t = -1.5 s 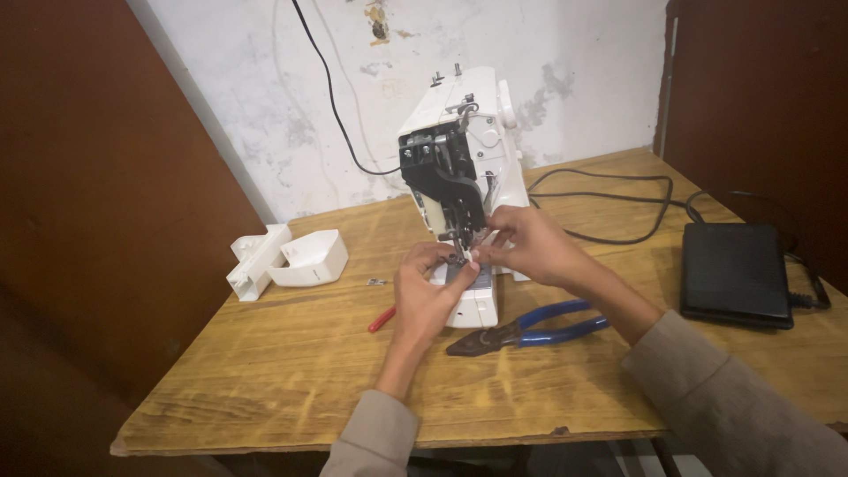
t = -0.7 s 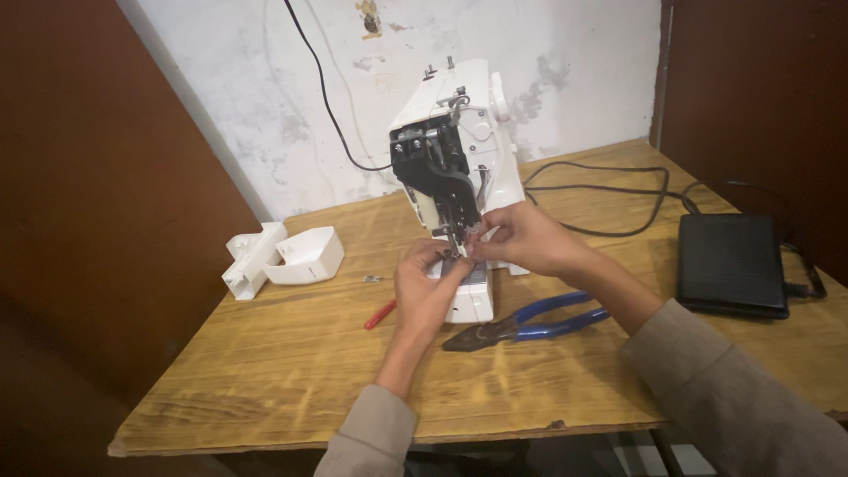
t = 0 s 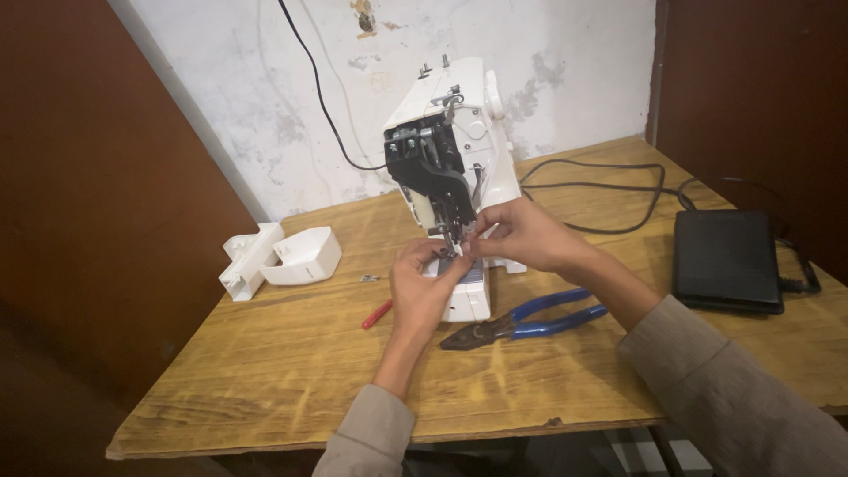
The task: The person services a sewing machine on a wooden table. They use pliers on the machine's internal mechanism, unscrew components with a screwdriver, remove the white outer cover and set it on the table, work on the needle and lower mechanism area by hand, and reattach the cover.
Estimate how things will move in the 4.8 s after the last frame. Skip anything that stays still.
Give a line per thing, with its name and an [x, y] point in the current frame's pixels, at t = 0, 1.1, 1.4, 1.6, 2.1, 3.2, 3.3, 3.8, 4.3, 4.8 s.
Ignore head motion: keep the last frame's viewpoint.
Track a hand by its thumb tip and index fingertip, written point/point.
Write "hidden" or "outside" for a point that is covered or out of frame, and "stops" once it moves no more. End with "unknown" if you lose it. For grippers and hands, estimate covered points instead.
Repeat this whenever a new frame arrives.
right hand: [472, 249]/[472, 248] [484, 230]/[484, 218] [479, 236]/[472, 233] [475, 235]/[469, 235] [475, 229]/[468, 238] [475, 231]/[466, 234] [475, 232]/[467, 235] [481, 236]/[481, 219] [472, 254]/[467, 248] [466, 250]/[464, 248]

